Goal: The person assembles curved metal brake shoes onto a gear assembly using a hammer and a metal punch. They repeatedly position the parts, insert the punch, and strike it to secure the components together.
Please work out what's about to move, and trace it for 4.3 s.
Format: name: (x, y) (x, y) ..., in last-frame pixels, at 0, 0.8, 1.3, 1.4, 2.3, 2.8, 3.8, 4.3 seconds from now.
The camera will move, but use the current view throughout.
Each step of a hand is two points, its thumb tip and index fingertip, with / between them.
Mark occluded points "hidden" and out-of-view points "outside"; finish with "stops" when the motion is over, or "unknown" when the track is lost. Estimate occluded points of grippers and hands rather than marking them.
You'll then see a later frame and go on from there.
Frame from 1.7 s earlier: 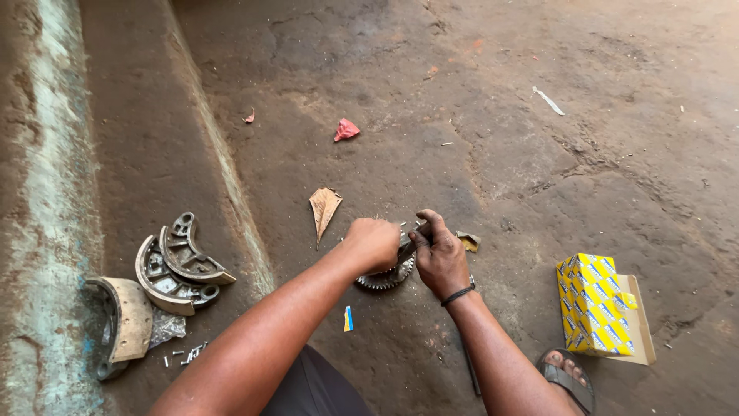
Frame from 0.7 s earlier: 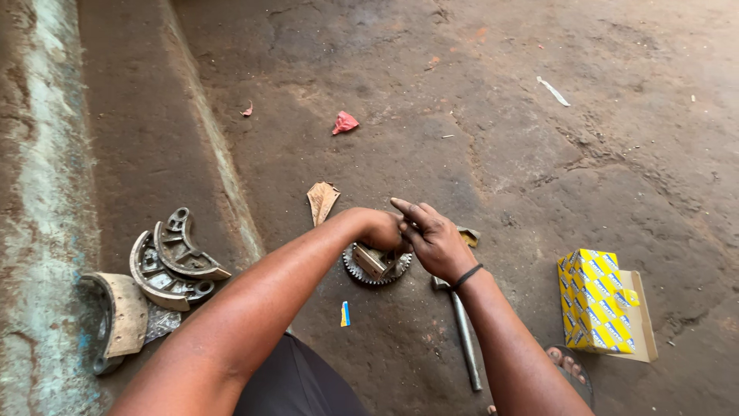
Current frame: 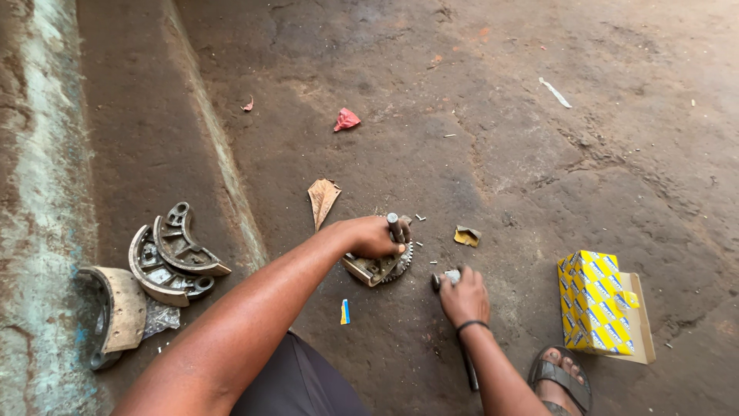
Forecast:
steel hammer with metal handle: (461, 321) (461, 321) (461, 321) (461, 321) (461, 321) (459, 311) (435, 222) (435, 238)
cylindrical metal punch: (395, 226) (401, 222) (406, 224) (405, 227) (405, 227) (406, 230) (407, 231) (411, 240)
left hand: (406, 251)/(411, 239) (405, 252)/(400, 243) (404, 256)/(400, 245) (407, 260)/(403, 248) (400, 254)/(398, 245) (399, 256)/(398, 250) (402, 255)/(401, 248) (409, 261)/(408, 252)
right hand: (444, 275)/(461, 267) (396, 227)/(400, 212) (402, 229)/(404, 217) (401, 234)/(404, 220) (402, 243)/(406, 227) (451, 306)/(467, 302) (432, 229)/(441, 211) (433, 249)/(439, 233)

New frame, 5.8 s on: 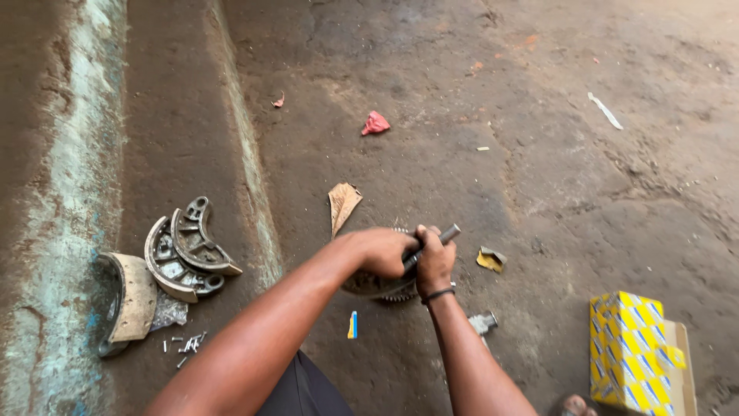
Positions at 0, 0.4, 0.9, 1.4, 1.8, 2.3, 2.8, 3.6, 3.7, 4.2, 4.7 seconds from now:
steel hammer with metal handle: (483, 330) (483, 330) (483, 330) (483, 330) (483, 330) (483, 330) (483, 330) (483, 330) (483, 330) (493, 348) (505, 252)
cylindrical metal punch: (434, 244) (441, 247) (451, 249) (463, 247) (452, 241) (446, 246) (445, 247) (445, 250) (447, 249) (443, 250) (438, 247)
curved metal brake shoe: (383, 281) (391, 277) (403, 263) (407, 261) (416, 256) (415, 265) (414, 263) (418, 259) (419, 258) (417, 263) (412, 263)
left hand: (406, 265)/(413, 261) (390, 253)/(393, 234) (390, 213)/(390, 228) (391, 209)/(390, 230) (423, 231)/(417, 230) (426, 249)/(430, 228) (442, 262)/(435, 236) (445, 259)/(440, 243) (443, 260)/(445, 245) (439, 263)/(445, 248) (435, 259)/(446, 244)
right hand: (425, 227)/(416, 234) (445, 224)/(430, 235) (463, 227)/(450, 238) (446, 224)/(454, 249) (438, 233)/(445, 238) (438, 246)/(437, 236) (440, 252)/(445, 237) (439, 255)/(442, 243) (440, 257)/(442, 242) (473, 338)/(502, 332) (490, 258)/(498, 244)

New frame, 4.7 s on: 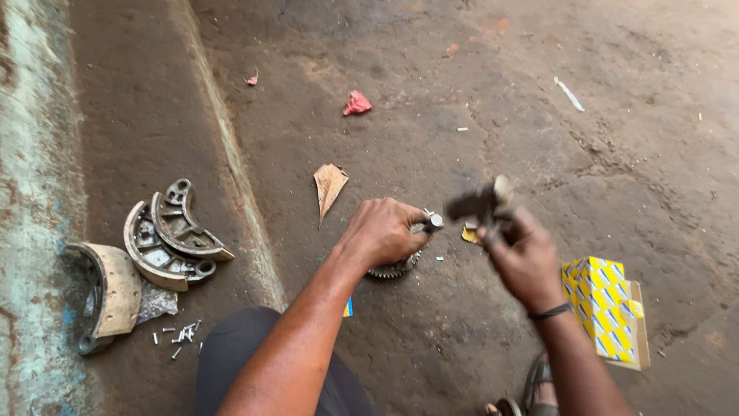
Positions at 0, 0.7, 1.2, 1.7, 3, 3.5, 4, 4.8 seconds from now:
steel hammer with metal handle: (494, 225) (542, 207) (486, 249) (474, 324) (522, 299) stops
cylindrical metal punch: (432, 223) (430, 221) (430, 238) (387, 194) (374, 206) (371, 208) (373, 215) (384, 210)
curved metal brake shoe: (409, 239) (408, 241) (384, 294) (363, 283) (397, 240) stops
left hand: (430, 235)/(439, 220) (428, 231)/(434, 219) (428, 244)/(429, 232) (392, 189)/(382, 189) (361, 191)/(365, 195) (355, 184)/(360, 190) (366, 194)/(366, 199) (378, 193)/(374, 199)
right hand: (479, 232)/(486, 219) (514, 210)/(520, 191) (474, 257)/(486, 247) (466, 321)/(476, 312) (396, 253)/(387, 245) (406, 257)/(399, 256) (415, 246)/(406, 246) (411, 246)/(408, 245)

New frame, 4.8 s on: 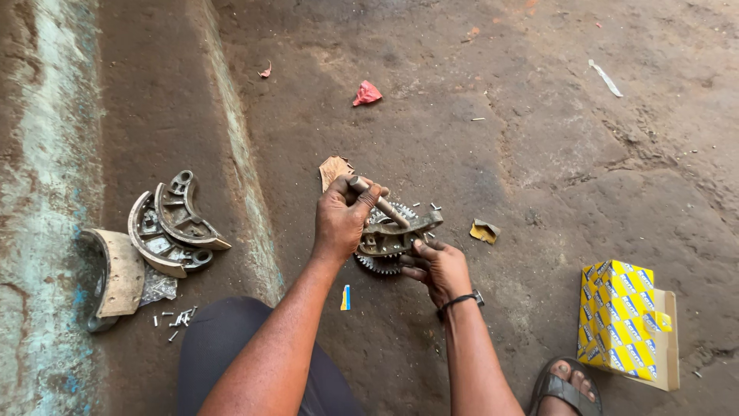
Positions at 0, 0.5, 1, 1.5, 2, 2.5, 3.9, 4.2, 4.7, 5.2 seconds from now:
steel hammer with metal handle: (478, 300) (478, 300) (478, 300) (478, 300) (478, 300) (478, 300) (478, 300) (478, 300) (466, 337) (431, 228)
cylindrical metal punch: (382, 203) (399, 212) (407, 212) (399, 200) (416, 250) (403, 217) (424, 217) (426, 221) (428, 221) (422, 215)
curved metal brake shoe: (398, 235) (398, 235) (401, 235) (401, 224) (401, 199) (403, 226) (404, 226) (414, 232) (411, 234) (409, 228)
left hand: (376, 187)/(373, 192) (399, 203)/(393, 200) (414, 203)/(406, 187) (410, 191)/(400, 182) (428, 219)/(415, 216) (415, 222)/(403, 205) (432, 231)/(430, 212) (435, 234)/(431, 220) (438, 232)/(434, 215) (434, 229)/(429, 221)
right hand: (418, 242)/(415, 240) (418, 243)/(423, 236) (425, 243)/(422, 241) (415, 236)/(416, 218) (428, 239)/(430, 222) (414, 234)/(415, 217) (427, 233)/(426, 221) (475, 251)/(478, 245) (471, 328)/(485, 317) (481, 236)/(497, 234)

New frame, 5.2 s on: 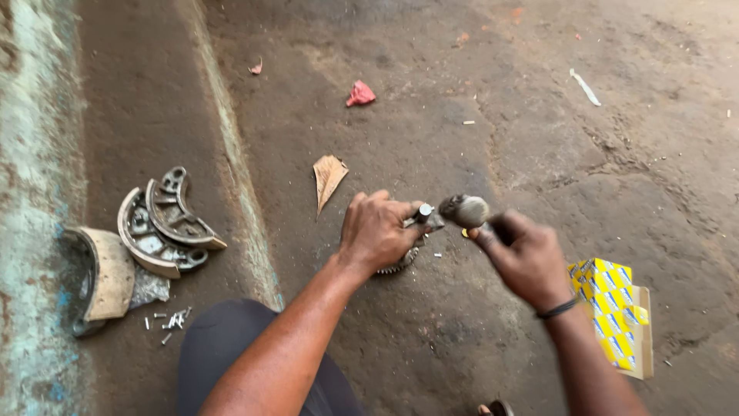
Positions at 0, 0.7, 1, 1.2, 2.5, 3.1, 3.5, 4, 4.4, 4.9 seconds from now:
steel hammer with metal handle: (485, 225) (464, 215) (441, 225) (637, 157) (466, 321) (480, 312) stops
cylindrical metal punch: (419, 215) (422, 218) (423, 222) (426, 221) (412, 213) (405, 197) (404, 223) (410, 220) (417, 225) (423, 227)
curved metal brake shoe: (410, 228) (413, 230) (412, 231) (414, 232) (398, 243) (402, 225) (408, 231) stops
left hand: (431, 229)/(425, 221) (432, 230)/(429, 221) (433, 233)/(427, 227) (432, 231)/(429, 225) (423, 224)/(421, 208) (408, 205)/(400, 193) (412, 226)/(404, 211) (415, 225)/(408, 213) (421, 233)/(417, 220) (428, 236)/(422, 221)
right hand: (476, 235)/(490, 234) (483, 214)/(485, 201) (474, 226)/(473, 208) (656, 182)/(610, 217) (459, 291)/(481, 295) (414, 240)/(408, 234) (416, 241)/(413, 234) (418, 244)/(412, 232) (417, 244)/(411, 236) (434, 254)/(435, 243)

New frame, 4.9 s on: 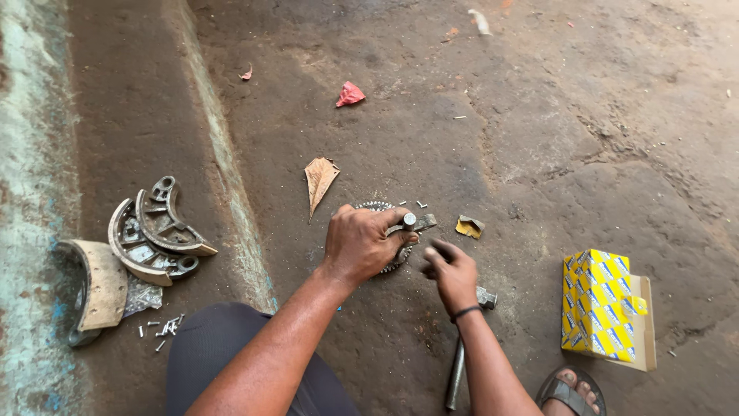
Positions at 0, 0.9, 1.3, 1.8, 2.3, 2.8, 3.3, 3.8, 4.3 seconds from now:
steel hammer with metal handle: (465, 341) (485, 223) (457, 223) (457, 225) (468, 302) (464, 335) (458, 324) stops
cylindrical metal punch: (408, 224) (414, 219) (413, 219) (410, 215) (389, 211) (387, 314) (386, 385) (378, 366) (378, 366)
curved metal brake shoe: (398, 232) (401, 228) (400, 228) (397, 241) (364, 280) (387, 306) (379, 294) (401, 261) (387, 241)
left hand: (417, 234)/(411, 219) (426, 226)/(415, 224) (425, 230)/(414, 225) (427, 228)/(413, 222) (404, 211)/(393, 201) (369, 308)/(363, 296) (397, 353)/(396, 342) (377, 278)/(373, 252) (391, 248)/(383, 229)
right hand: (430, 251)/(432, 241) (481, 239)/(479, 226) (457, 231)/(463, 216) (468, 248)/(473, 236) (474, 307)/(480, 296) (445, 279)/(446, 273) (407, 288)/(413, 284) (412, 232)/(415, 241) (425, 255)/(418, 244)

